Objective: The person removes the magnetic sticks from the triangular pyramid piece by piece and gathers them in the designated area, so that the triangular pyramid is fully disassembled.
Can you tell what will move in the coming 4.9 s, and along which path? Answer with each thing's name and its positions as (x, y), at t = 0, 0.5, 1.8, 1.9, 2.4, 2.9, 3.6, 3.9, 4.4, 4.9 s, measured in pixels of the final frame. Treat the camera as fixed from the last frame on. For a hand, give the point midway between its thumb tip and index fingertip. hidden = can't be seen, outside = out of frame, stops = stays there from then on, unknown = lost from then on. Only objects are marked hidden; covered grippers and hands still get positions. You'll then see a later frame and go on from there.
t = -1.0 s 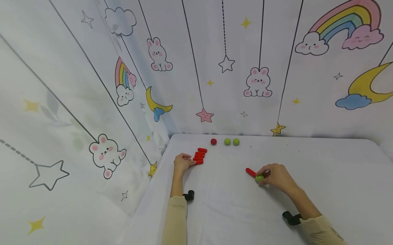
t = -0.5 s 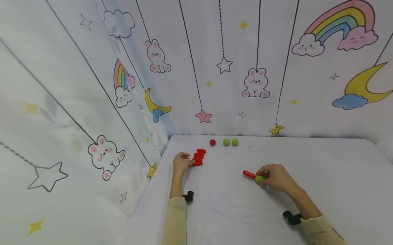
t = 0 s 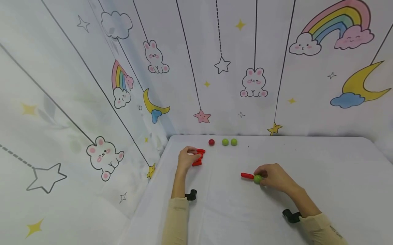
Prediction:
red magnetic stick: (247, 176) (247, 176) (246, 178) (246, 178) (246, 179) (244, 179) (226, 167) (219, 165) (208, 162) (201, 162)
left hand: (200, 153) (221, 158) (244, 173) (244, 174) (243, 173) (241, 174) (223, 163) (216, 160) (204, 158) (197, 159)

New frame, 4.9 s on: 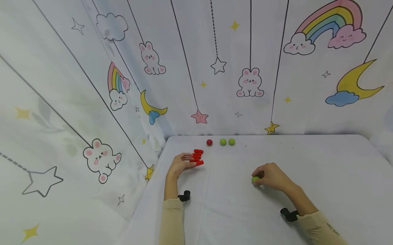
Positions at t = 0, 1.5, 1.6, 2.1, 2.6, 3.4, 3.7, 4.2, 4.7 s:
green magnetic ball: (255, 180) (254, 180) (254, 179) (253, 175) (252, 154) (243, 142) stops
red magnetic stick: (199, 163) (194, 166) stops
left hand: (195, 159) (190, 162) (190, 161) (191, 158) (204, 158) (213, 165) stops
right hand: (255, 181) (254, 182) (255, 181) (253, 175) (252, 154) (243, 143) stops

